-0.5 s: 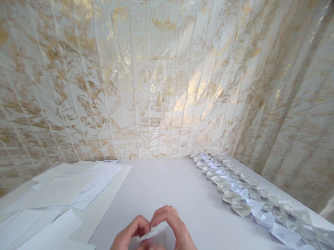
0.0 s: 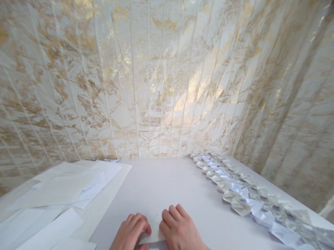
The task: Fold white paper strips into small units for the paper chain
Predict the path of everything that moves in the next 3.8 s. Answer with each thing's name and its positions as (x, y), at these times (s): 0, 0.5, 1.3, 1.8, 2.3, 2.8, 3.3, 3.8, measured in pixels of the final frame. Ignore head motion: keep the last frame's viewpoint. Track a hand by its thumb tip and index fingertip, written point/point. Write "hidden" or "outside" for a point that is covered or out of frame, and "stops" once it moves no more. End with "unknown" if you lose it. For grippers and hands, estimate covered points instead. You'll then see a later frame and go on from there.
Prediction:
folded white paper piece: (154, 231) (157, 226) (155, 225) (153, 223) (153, 223) (162, 226) (155, 228) (154, 229)
right hand: (162, 226)/(164, 230) (170, 231)/(168, 236) (167, 222)/(166, 223) (155, 237)/(151, 236) (159, 237)/(158, 237) (183, 220)/(176, 228) (159, 231)/(157, 230) (157, 232)/(158, 228)

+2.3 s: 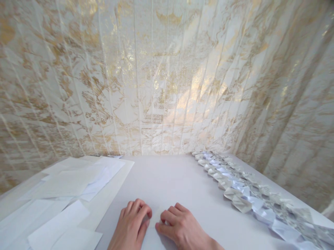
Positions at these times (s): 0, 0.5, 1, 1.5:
folded white paper piece: (156, 217) (165, 220) (157, 222) (157, 222)
left hand: (144, 221)/(151, 221) (150, 228)/(156, 224) (150, 223)/(154, 227) (146, 223)/(152, 230)
right hand: (161, 230)/(160, 230) (185, 215)/(177, 223) (161, 225)/(159, 223) (160, 225)/(160, 222)

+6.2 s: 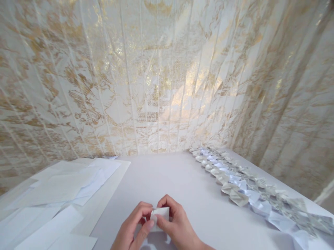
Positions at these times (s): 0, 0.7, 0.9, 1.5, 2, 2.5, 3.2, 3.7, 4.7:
folded white paper piece: (159, 218) (154, 213) (155, 212) (150, 206) (148, 214) (155, 223) (162, 223) (161, 223) (157, 213)
left hand: (153, 219)/(157, 223) (149, 217)/(144, 227) (152, 218)/(146, 203) (150, 214)/(155, 213) (144, 206)/(151, 224) (154, 217)/(149, 236) (159, 223)/(154, 244) unknown
right hand: (152, 217)/(159, 214) (154, 216)/(155, 220) (160, 211)/(157, 217) (165, 206)/(155, 205) (158, 213)/(150, 202) (156, 210)/(159, 218) (154, 210)/(159, 217) (152, 212)/(156, 221) (162, 195)/(166, 215)

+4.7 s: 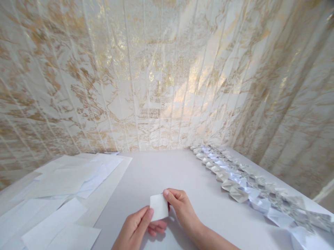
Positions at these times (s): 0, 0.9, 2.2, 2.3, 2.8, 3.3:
folded white paper piece: (159, 207) (160, 216) (155, 202) (153, 200) (154, 205) (154, 210)
left hand: (154, 207)/(162, 219) (165, 221)/(163, 215) (150, 206)/(148, 199) (149, 205)/(147, 199) (150, 204)/(147, 213) (152, 206)/(145, 218)
right hand: (164, 190)/(167, 209) (160, 197)/(153, 205) (161, 203)/(157, 198) (159, 206)/(157, 202) (159, 204)/(161, 207) (158, 206)/(163, 210)

